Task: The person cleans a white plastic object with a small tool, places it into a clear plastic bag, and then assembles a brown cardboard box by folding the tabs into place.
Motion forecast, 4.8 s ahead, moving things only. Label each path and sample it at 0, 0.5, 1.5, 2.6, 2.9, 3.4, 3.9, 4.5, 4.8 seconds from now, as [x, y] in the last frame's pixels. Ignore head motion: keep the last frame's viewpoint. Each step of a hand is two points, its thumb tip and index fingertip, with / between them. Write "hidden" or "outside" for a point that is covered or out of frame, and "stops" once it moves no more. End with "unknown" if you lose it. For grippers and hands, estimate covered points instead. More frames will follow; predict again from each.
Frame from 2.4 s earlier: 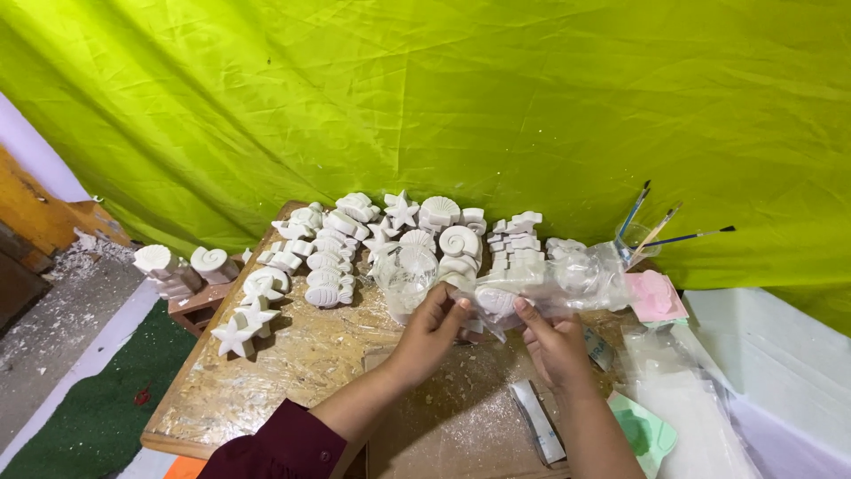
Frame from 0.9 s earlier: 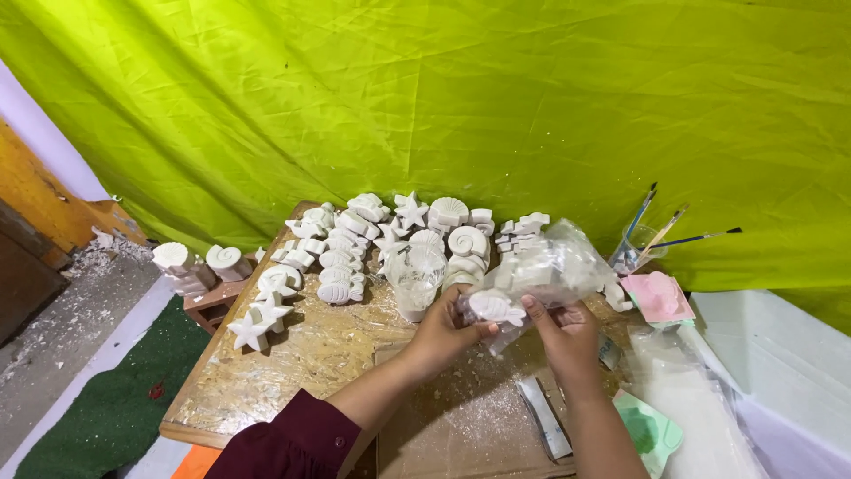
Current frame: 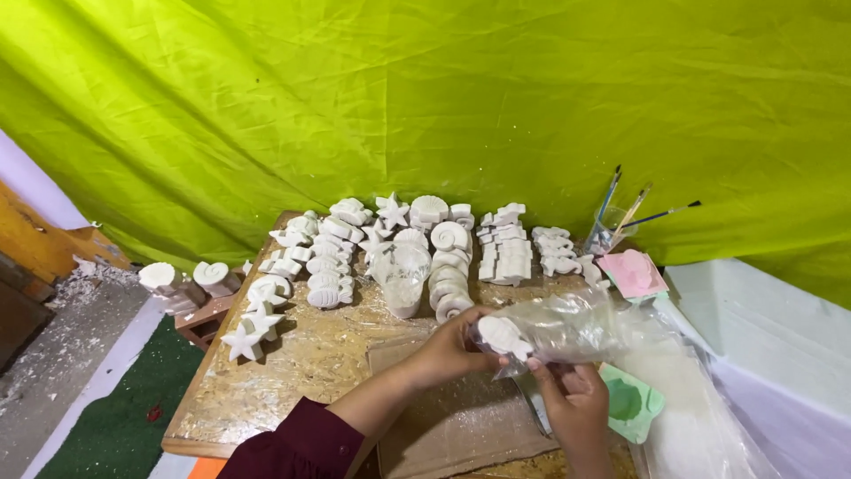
white fish figurine: [503, 337] [502, 355] [520, 392] [509, 395] [492, 389] [504, 354] hidden hidden hidden
clear plastic bag: [548, 330] [547, 346] [524, 365] [515, 374] [504, 363] [512, 344] [510, 351] [504, 355] [509, 365]
left hand: [499, 366]/[507, 325] [502, 376]/[514, 348] [499, 346]/[509, 349] [486, 338]/[489, 335] [475, 323]/[475, 322] [482, 328]/[483, 322] [491, 338]/[488, 331] [481, 330]/[486, 324] [479, 341]/[483, 345]
right hand: [532, 369]/[537, 356] [540, 382]/[546, 379] [558, 381]/[559, 372] [559, 373]/[561, 359] [556, 338]/[547, 326] [555, 348]/[558, 331] [550, 367]/[549, 359] [550, 371]/[547, 367] [554, 378]/[553, 372]

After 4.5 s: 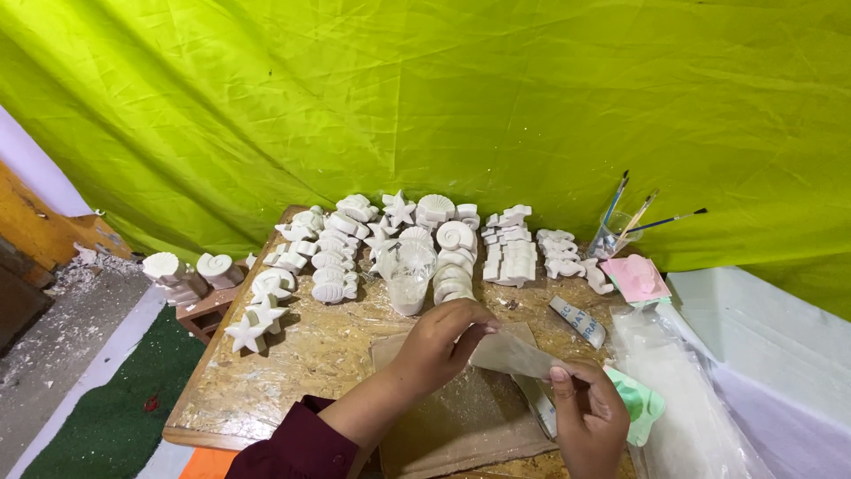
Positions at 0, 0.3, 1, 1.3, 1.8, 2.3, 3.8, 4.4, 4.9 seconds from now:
white fish figurine: hidden hidden [496, 378] [491, 383] [485, 384] [484, 385] [489, 386] [486, 389] [483, 411]
clear plastic bag: [511, 354] [515, 364] [491, 404] [490, 410] [480, 407] [482, 408] [485, 408] [483, 401] [485, 415]
left hand: [489, 328]/[494, 322] [486, 339]/[491, 343] [460, 455]/[463, 396] [455, 413]/[450, 418] [447, 400]/[443, 393] [475, 466]/[475, 393] [459, 445]/[469, 391] [464, 423]/[462, 401] [454, 411]/[454, 406]
right hand: [555, 371]/[553, 367] [559, 379]/[557, 372] [523, 436]/[516, 433] [525, 427]/[520, 423] [511, 434]/[512, 407] [511, 426]/[506, 406] [481, 475]/[488, 425] [510, 433]/[504, 420] [515, 430]/[515, 419]

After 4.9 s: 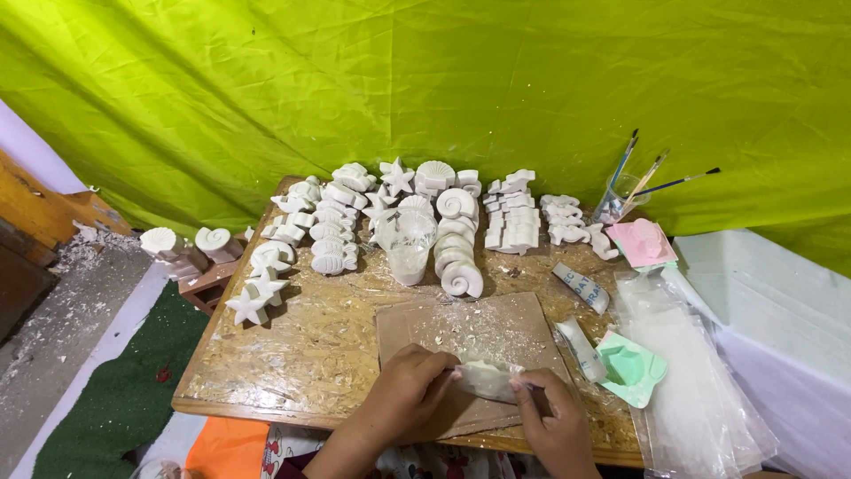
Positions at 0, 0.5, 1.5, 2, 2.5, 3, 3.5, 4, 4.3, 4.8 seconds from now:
white fish figurine: [484, 375] [493, 376] [487, 379] [484, 377] hidden hidden hidden [479, 370] [477, 366] [507, 350]
clear plastic bag: [485, 379] [493, 379] [489, 380] [485, 378] [465, 377] [467, 385] [466, 382] [479, 373] [479, 369] [511, 352]
left hand: [455, 376]/[455, 371] [448, 385]/[474, 373] [463, 381]/[456, 376] [464, 376]/[456, 368] [462, 374]/[455, 366] [461, 370]/[461, 364] [439, 395]/[466, 364] [450, 373]/[461, 362] [453, 366]/[458, 364] [461, 385]/[448, 327]
right hand: [515, 393]/[515, 382] [517, 387]/[518, 366] [507, 392]/[510, 368] [513, 387]/[504, 370] [450, 418]/[468, 362] [451, 418]/[467, 363] [459, 414]/[471, 368] [482, 404]/[485, 367] [495, 392]/[492, 366] [520, 375]/[526, 350]

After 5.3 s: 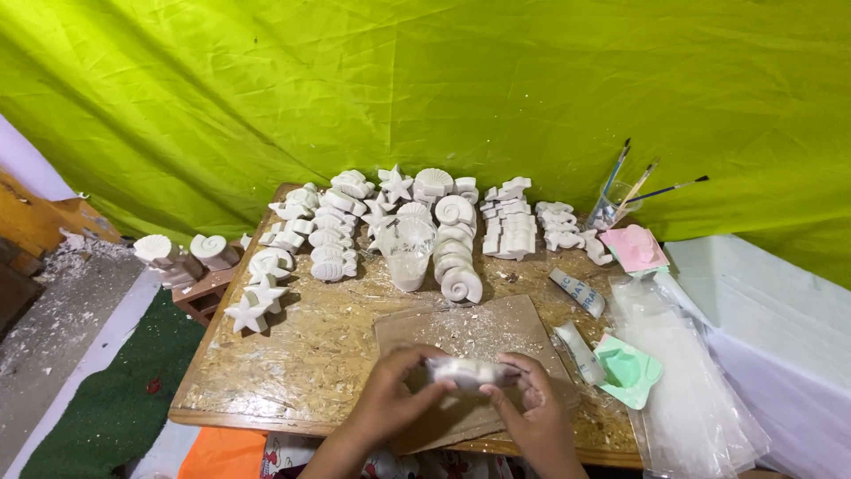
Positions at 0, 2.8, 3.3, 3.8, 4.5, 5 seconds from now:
white fish figurine: [469, 371] [382, 326] stops
clear plastic bag: [471, 374] [376, 324] stops
right hand: [486, 396]/[497, 360] outside outside outside unknown

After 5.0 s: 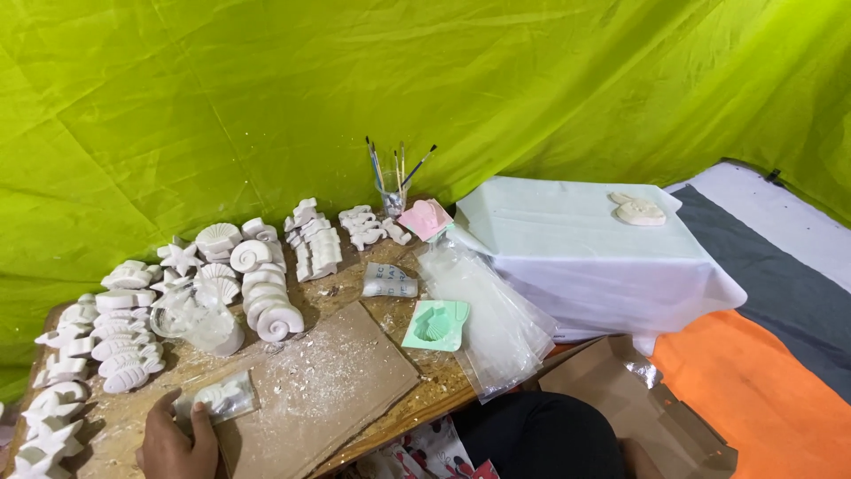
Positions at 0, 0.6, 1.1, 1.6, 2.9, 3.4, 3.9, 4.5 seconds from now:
brown cardboard box: [636, 406] [627, 402] [629, 402] [684, 281] [116, 461] [281, 343] [263, 349] [234, 344]
left hand: [200, 404]/[176, 392] [194, 409]/[174, 397] [196, 411]/[170, 398] [180, 420]/[181, 403] outside/[334, 414] [276, 395]/[311, 381] [261, 371]/[275, 381] [262, 390]/[280, 371]

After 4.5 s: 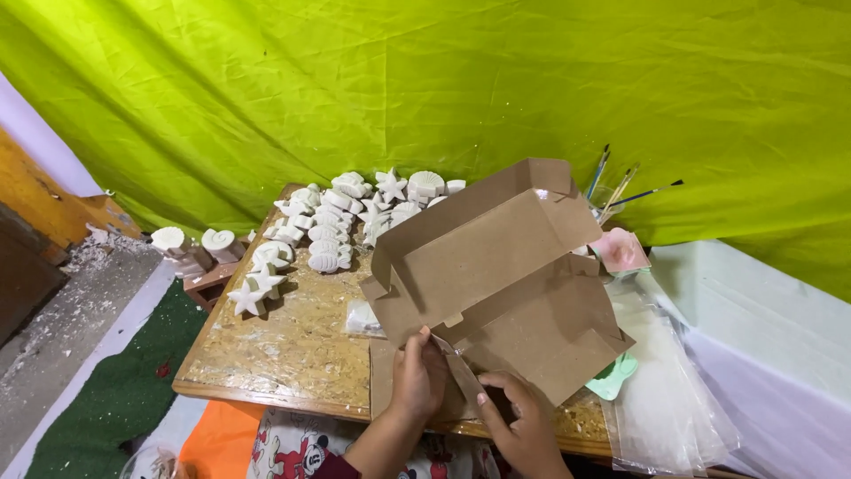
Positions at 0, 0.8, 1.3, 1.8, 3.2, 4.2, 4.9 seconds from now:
brown cardboard box: [499, 293] [499, 297] [497, 293] [498, 292] [497, 300] [494, 296] [521, 306]
left hand: [426, 330]/[447, 323] [440, 338]/[435, 312] [423, 326]/[446, 331] [416, 325]/[445, 332] [471, 357]/[465, 357] [461, 359]/[455, 333] [481, 384]/[481, 353]
right hand: [482, 394]/[478, 384] [484, 394]/[475, 371] [482, 394]/[466, 367] [485, 393]/[470, 366] [489, 397]/[487, 378] [480, 408]/[489, 401] [490, 408]/[502, 404]

